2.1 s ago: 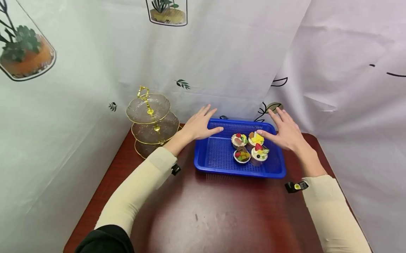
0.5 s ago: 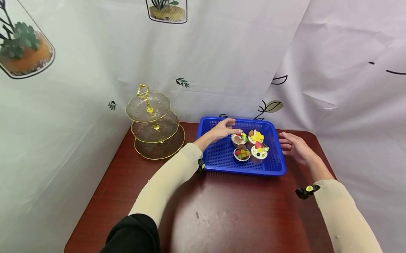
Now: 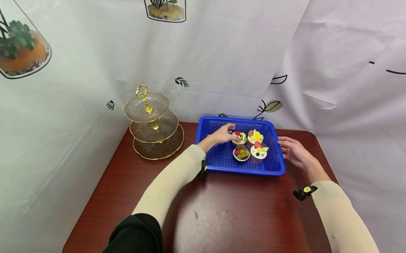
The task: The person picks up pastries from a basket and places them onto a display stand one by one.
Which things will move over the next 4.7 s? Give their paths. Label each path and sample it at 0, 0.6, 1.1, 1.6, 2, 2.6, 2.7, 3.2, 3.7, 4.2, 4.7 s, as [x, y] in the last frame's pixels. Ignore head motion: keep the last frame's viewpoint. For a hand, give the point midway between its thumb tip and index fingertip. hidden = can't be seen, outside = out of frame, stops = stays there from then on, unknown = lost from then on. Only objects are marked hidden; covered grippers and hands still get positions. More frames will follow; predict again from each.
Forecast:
cream cupcake with strawberry and pink wafer: [239, 138] [239, 138] [239, 138] [239, 138] [239, 137] [240, 138] [239, 137] [237, 137] [234, 135] [231, 136] [229, 137]
left hand: [235, 132] [235, 136] [234, 137] [235, 135] [235, 137] [236, 137] [236, 137] [235, 137] [231, 134] [228, 135] [227, 136]

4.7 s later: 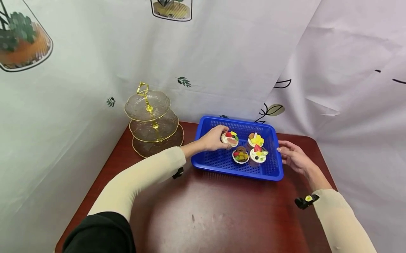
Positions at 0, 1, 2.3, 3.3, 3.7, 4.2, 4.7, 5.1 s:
cream cupcake with strawberry and pink wafer: [230, 139] [223, 125] [199, 119] [176, 117] [161, 114] [147, 110] [139, 109] [134, 107]
left hand: [227, 138] [220, 123] [195, 118] [170, 115] [155, 113] [140, 109] [131, 108] [127, 106]

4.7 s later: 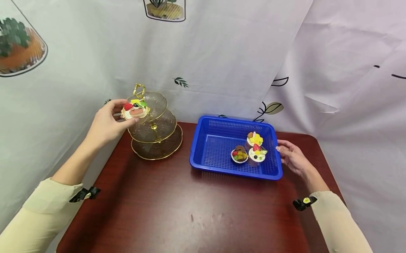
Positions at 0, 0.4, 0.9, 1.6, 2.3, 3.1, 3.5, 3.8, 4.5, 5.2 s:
left hand: [128, 110] [123, 107] [122, 105] [122, 103] [120, 104] [117, 100] [121, 97] [126, 94] [148, 91] [193, 106]

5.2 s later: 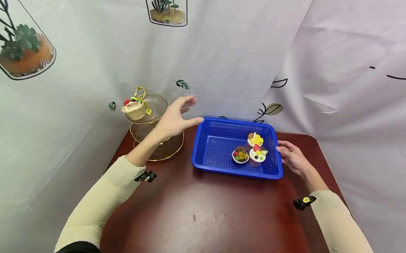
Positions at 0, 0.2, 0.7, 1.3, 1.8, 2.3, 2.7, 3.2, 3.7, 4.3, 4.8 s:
left hand: [195, 107] [203, 112] [212, 124] [225, 135] [232, 144] [237, 150] [241, 151] [241, 154] [239, 155] stops

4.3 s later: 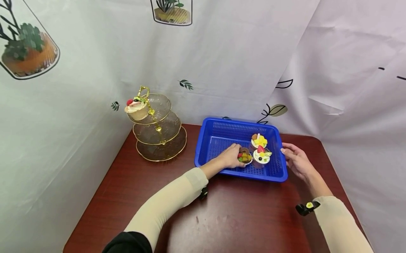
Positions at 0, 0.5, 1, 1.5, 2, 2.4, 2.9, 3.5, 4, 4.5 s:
chocolate cupcake with mixed fruit: [245, 157] [245, 157] [245, 156] [245, 158] [245, 158] [244, 155] [243, 150] [242, 145] [241, 146] [238, 145]
left hand: [242, 158] [242, 158] [242, 159] [243, 160] [242, 160] [241, 158] [241, 152] [241, 148] [240, 148] [236, 148]
right hand: [280, 148] [280, 147] [277, 140] stops

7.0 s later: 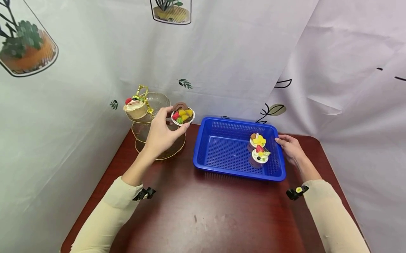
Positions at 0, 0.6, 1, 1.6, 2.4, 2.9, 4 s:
chocolate cupcake with mixed fruit: [183, 115] [164, 105] [161, 102] [159, 102] [157, 104] stops
left hand: [178, 116] [157, 105] [154, 102] [153, 101] [151, 103] [153, 103] [150, 108]

